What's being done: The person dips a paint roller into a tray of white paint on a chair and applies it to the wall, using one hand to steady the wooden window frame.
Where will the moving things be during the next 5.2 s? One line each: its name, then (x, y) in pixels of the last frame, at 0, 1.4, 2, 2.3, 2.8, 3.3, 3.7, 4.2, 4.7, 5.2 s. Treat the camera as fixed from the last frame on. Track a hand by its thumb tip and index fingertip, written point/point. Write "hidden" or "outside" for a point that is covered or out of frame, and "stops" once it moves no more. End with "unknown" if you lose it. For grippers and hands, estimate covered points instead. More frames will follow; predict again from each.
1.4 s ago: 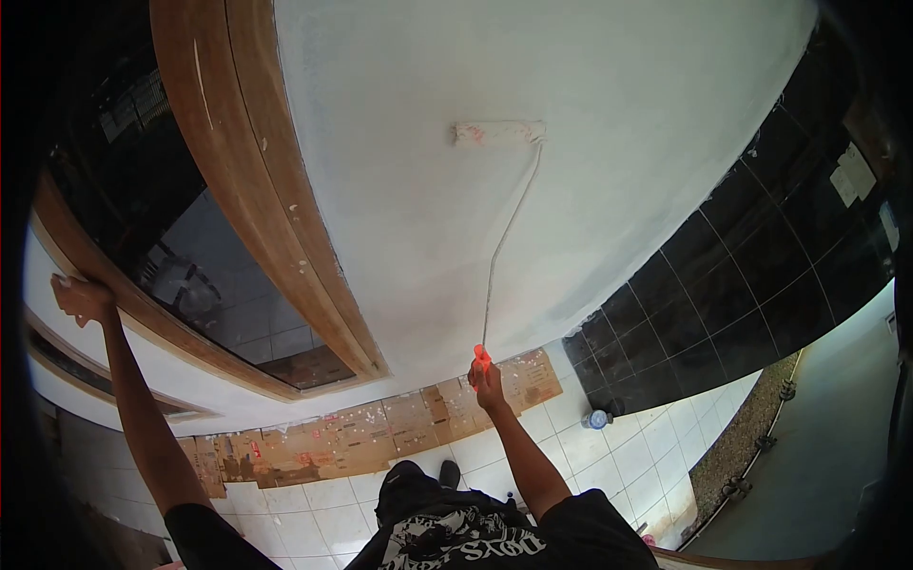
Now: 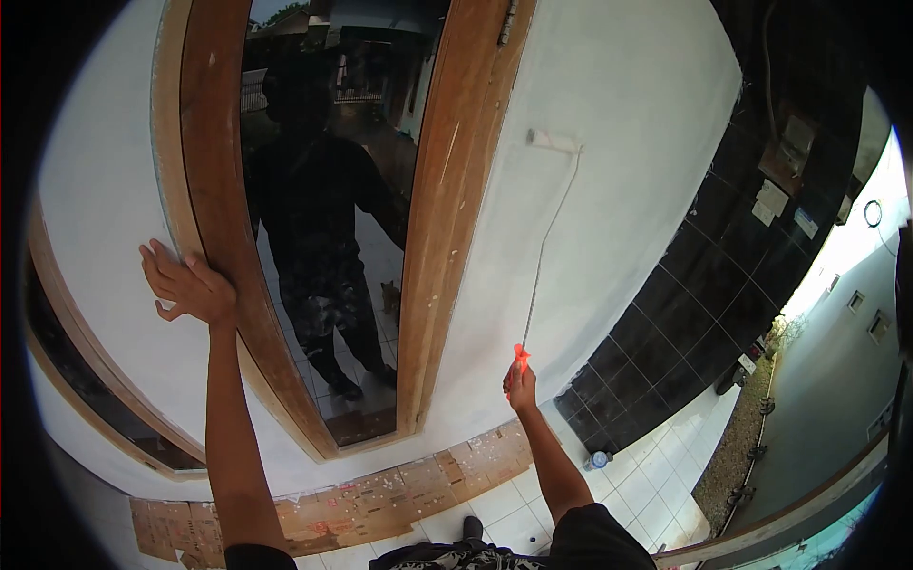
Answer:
paint roller with orange handle: (541, 259) (504, 322) (607, 56) (539, 226) (494, 353) (576, 126) (534, 200) (506, 303) (557, 138) (488, 331)
right hand: (521, 359)/(513, 374) (487, 416)/(487, 403) (589, 157)/(575, 194) (510, 333)/(508, 322) (482, 440)/(479, 429) (551, 220)/(539, 248) (505, 312)/(495, 326) (490, 400)/(493, 386) (528, 247)/(516, 273) (473, 422)/(476, 409)

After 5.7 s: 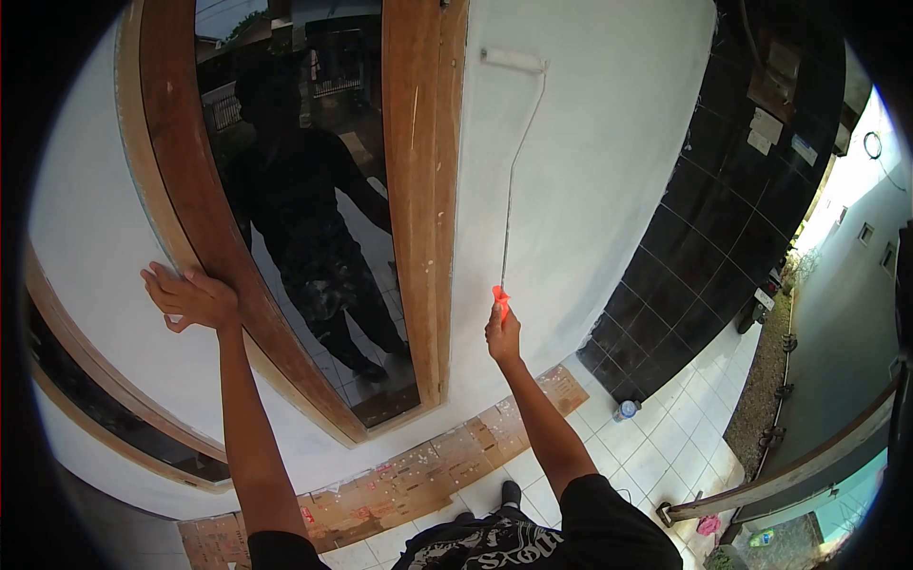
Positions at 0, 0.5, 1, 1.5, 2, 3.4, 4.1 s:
paint roller with orange handle: (511, 192) (485, 293) (511, 129) (482, 259) (530, 61) (518, 279) (498, 502)
left hand: (188, 264)/(157, 261) (188, 268)/(156, 263) (188, 266)/(156, 261) (185, 267)/(155, 262) (188, 268)/(156, 261) (196, 304)/(170, 286) outside
right hand: (497, 303)/(491, 305) (477, 392)/(476, 380) (488, 243)/(482, 270) (466, 370)/(460, 365) (510, 169)/(503, 202) (513, 378)/(504, 401) (533, 555)/(542, 559)

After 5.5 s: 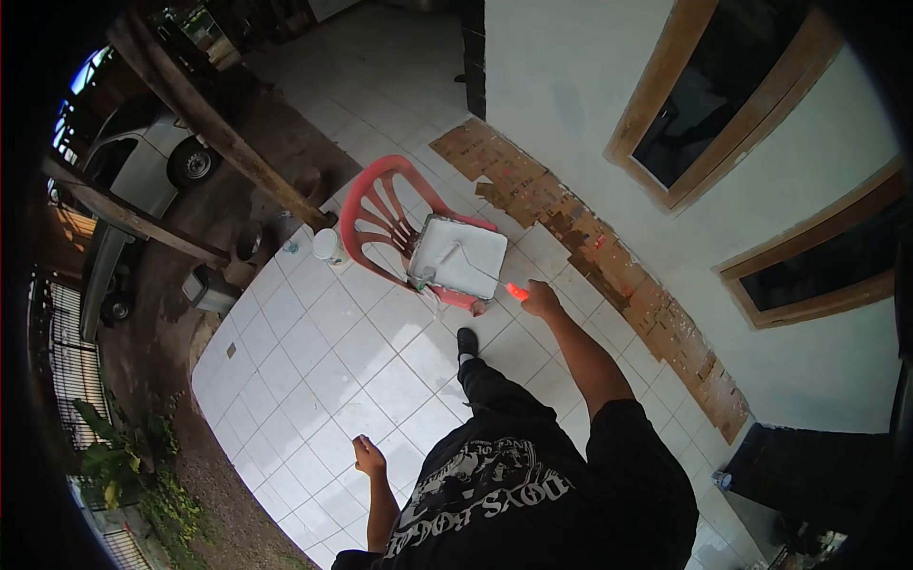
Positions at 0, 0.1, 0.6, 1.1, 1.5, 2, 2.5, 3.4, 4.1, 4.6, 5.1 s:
paint roller with orange handle: (478, 269) (472, 255) (445, 232) (438, 283) (444, 291) (441, 303) (441, 297) (468, 293) (548, 322) (735, 361) (865, 398)
left hand: (363, 436)/(364, 437) (353, 421)/(354, 422) (301, 351)/(302, 354) (330, 214)/(331, 205) (367, 224)/(352, 198) (366, 225)/(358, 218) (370, 230)/(361, 217) (406, 238)/(388, 210) (481, 255)/(464, 224) (553, 279)/(548, 247) (665, 316)/(662, 303)
right hand: (525, 301)/(528, 292) (517, 280)/(521, 271) (490, 257)/(495, 246) (445, 347)/(458, 342) (423, 350)/(439, 351) (413, 366)/(433, 369) (413, 363)/(415, 374) (463, 350)/(470, 349) (511, 389)/(512, 395) (667, 409)/(651, 417) (822, 424)/(811, 421)

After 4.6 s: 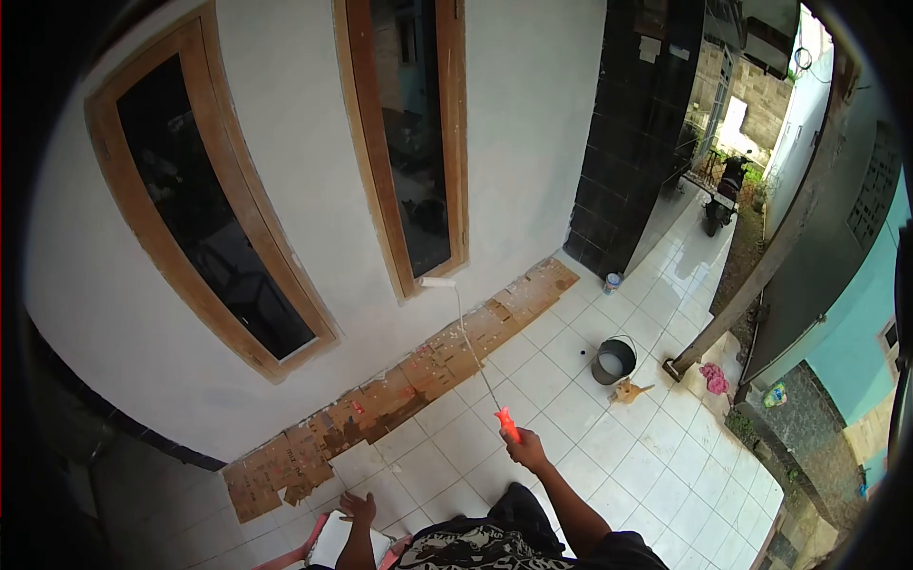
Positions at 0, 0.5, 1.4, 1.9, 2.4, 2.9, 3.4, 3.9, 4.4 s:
paint roller with orange handle: (469, 346) (548, 147) outside (508, 13) outside outside (509, 6) (502, 30) (498, 20)
left hand: (372, 495)/(342, 489) (421, 397)/(409, 395) (347, 90)/(301, 99) (342, 86)/(297, 101) unknown
right hand: (502, 431)/(509, 444) (561, 215)/(556, 229) (524, 36)/(521, 44) (515, 58)/(513, 65) (515, 42)/(513, 49) (524, 25)/(521, 32) (516, 51)/(515, 57) (507, 79)/(507, 83) (504, 69)/(504, 74)

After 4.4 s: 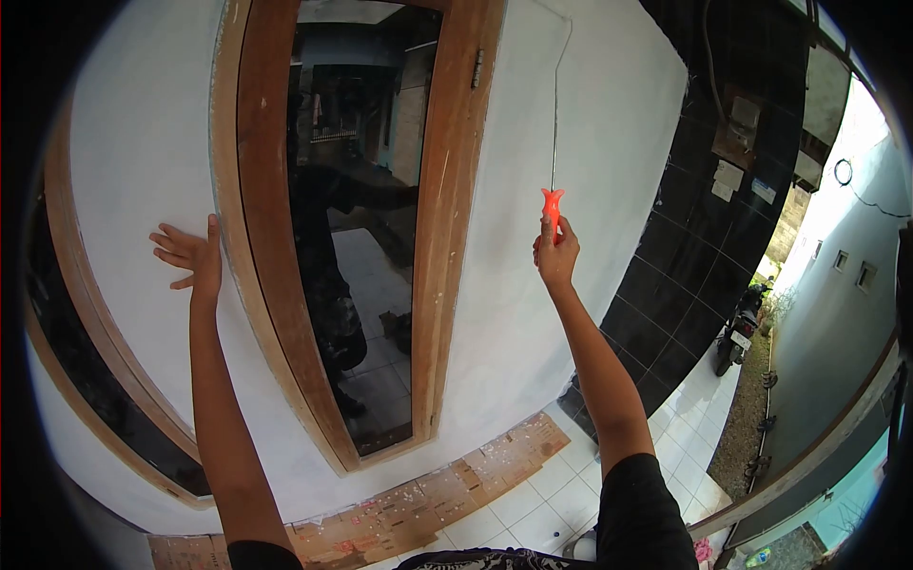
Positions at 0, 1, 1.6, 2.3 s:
paint roller with orange handle: (556, 107) (563, 72) (551, 98) (546, 111)
right hand: (545, 215)/(542, 222) (558, 175)/(557, 183) (544, 210)/(545, 216) (534, 217)/(535, 226)

